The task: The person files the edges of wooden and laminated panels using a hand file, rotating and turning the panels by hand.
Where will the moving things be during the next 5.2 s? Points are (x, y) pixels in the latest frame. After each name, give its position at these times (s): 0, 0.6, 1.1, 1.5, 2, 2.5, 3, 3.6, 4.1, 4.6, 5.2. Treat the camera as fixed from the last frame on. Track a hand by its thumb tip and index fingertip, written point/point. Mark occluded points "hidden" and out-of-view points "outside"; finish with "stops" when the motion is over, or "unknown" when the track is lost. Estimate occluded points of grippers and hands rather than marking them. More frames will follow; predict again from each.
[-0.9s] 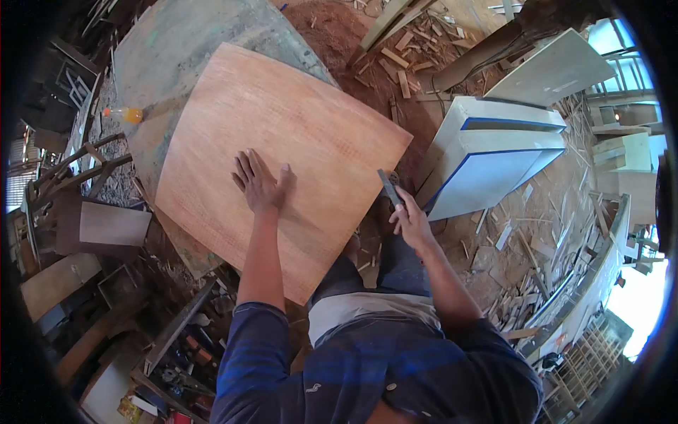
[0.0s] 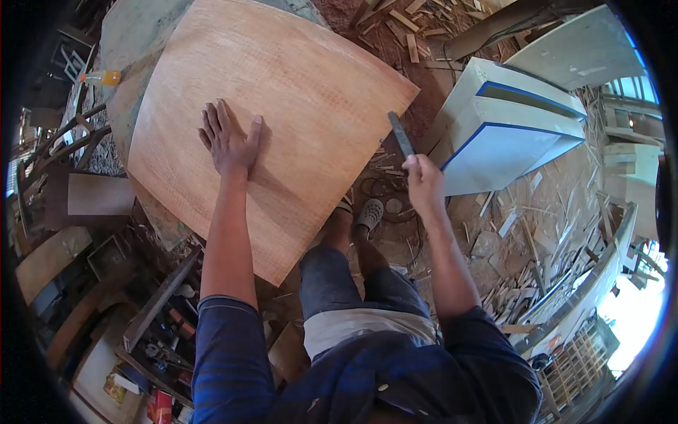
flat metal hand file: (403, 139) (375, 142) (405, 206) (382, 150) (384, 151) (336, 143) (373, 172) (344, 182) (314, 191) (321, 209) (294, 209)
right hand: (403, 156)/(401, 161) (383, 163)/(379, 170) (408, 245)/(399, 239) (397, 187)/(388, 197) (389, 188)/(387, 205) (352, 178)/(353, 197) (367, 208)/(361, 223) (347, 218)/(343, 236) (321, 227)/(319, 237) (328, 244)/(326, 255) (307, 242)/(308, 253)

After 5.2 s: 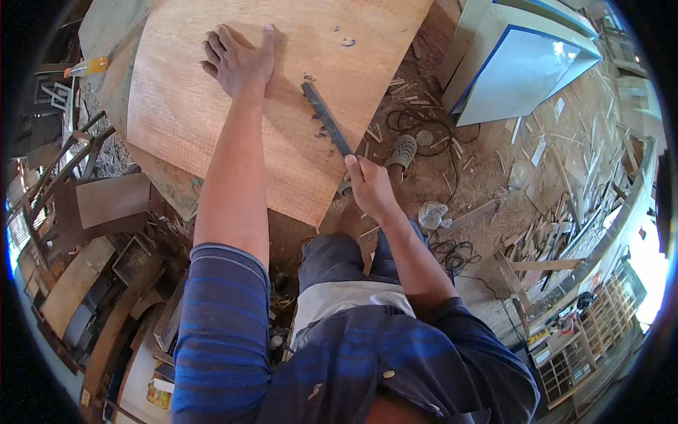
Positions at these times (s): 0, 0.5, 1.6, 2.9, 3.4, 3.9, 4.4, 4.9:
flat metal hand file: (327, 121) (365, 145) (313, 173) (301, 192) (309, 192) (293, 207) (424, 185) (323, 216)
right hand: (350, 156)/(353, 174) (373, 184)/(371, 201) (328, 210)/(330, 217) (315, 226)/(318, 231) (321, 225)/(322, 232) (313, 236)/(318, 240) (425, 222)/(418, 233) (351, 241)/(358, 239)

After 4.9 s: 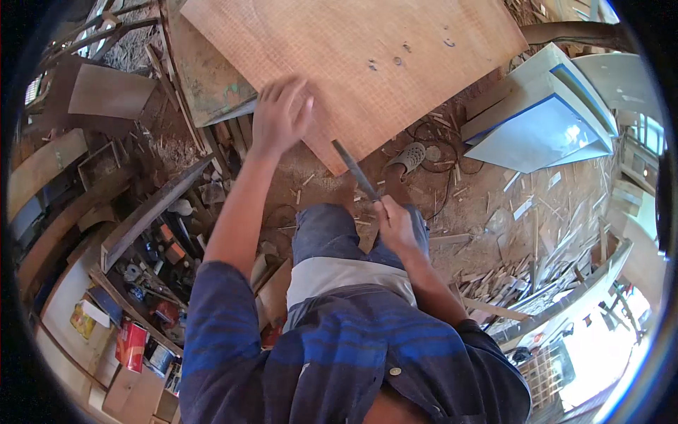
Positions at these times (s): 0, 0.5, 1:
flat metal hand file: (356, 172) (403, 162) (352, 177)
left hand: (308, 95)/(304, 82) (335, 184)/(338, 174) (297, 140)/(292, 143)
right hand: (376, 205)/(380, 206) (405, 198)/(404, 205) (370, 212)/(372, 189)

